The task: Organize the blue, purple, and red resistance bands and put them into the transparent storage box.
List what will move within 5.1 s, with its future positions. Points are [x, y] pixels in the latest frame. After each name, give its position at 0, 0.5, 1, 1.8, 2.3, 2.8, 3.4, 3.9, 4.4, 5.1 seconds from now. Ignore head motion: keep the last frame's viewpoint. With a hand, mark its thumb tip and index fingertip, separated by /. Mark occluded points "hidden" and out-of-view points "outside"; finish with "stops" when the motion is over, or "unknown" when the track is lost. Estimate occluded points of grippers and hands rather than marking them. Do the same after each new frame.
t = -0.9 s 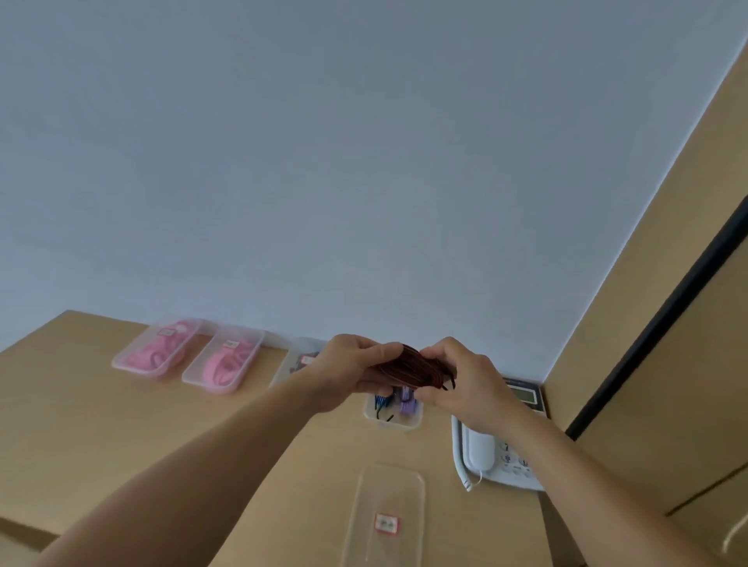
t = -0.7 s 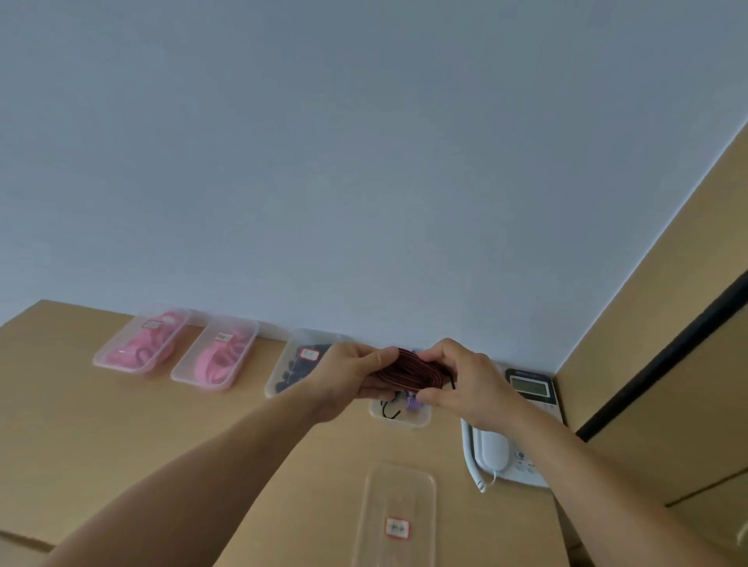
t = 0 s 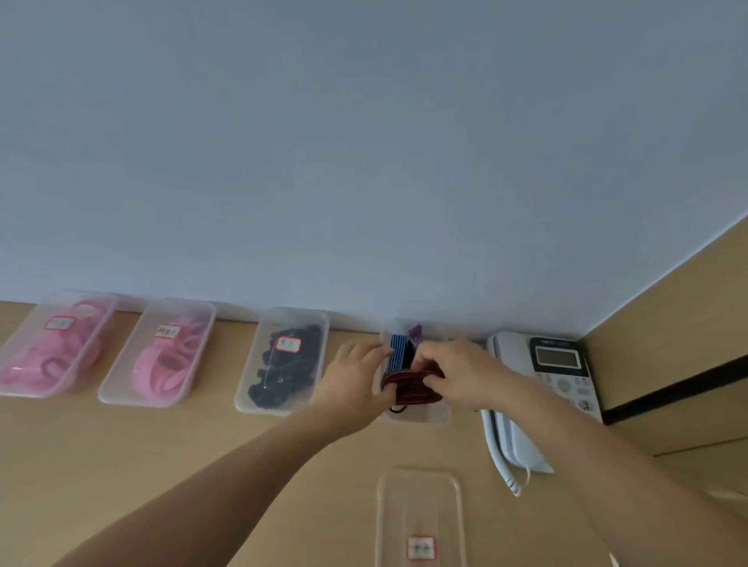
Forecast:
red striped resistance band: [411, 387] [411, 404] [417, 400] [413, 397] [412, 389] [412, 387] [413, 396] [415, 398] [409, 395] [419, 404]
left hand: [392, 381]/[389, 345] [401, 393]/[404, 378] [399, 395]/[401, 384] [397, 397]/[398, 369] [408, 390]/[398, 343] [406, 390]/[397, 348] [402, 391]/[393, 348] [402, 394]/[394, 348] [403, 390]/[396, 345] [398, 424]/[406, 388]
right hand: [428, 380]/[412, 372] [421, 394]/[404, 388] [455, 386]/[440, 377] [424, 357]/[411, 348] [411, 388]/[415, 341] [413, 390]/[420, 349] [415, 354]/[414, 364] [410, 354]/[414, 367] [415, 385]/[411, 365] [437, 427]/[434, 393]

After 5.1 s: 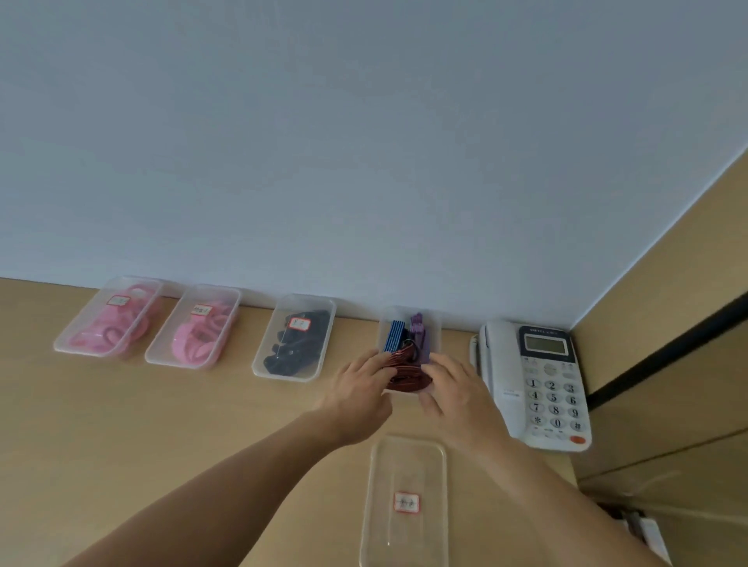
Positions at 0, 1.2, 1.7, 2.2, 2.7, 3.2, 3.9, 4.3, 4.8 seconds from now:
transparent box lid with label: [406, 504] [416, 485] [404, 362] [407, 358] [408, 363] [416, 365] [417, 366] [418, 363] [415, 359]
left hand: [388, 390]/[398, 362] [359, 454]/[359, 431] [365, 341]/[363, 361] [376, 329]/[373, 347] [377, 336]/[377, 310] [429, 351]/[406, 313] [429, 353]/[411, 314] [427, 347]/[414, 312] [419, 342]/[407, 312]
right hand: [422, 394]/[422, 366] [409, 481]/[432, 481] [425, 341]/[426, 355] [430, 333]/[437, 343] [441, 339]/[441, 348] [439, 329]/[441, 335] [434, 331]/[434, 338] [436, 353]/[434, 360] [435, 377]/[434, 380]

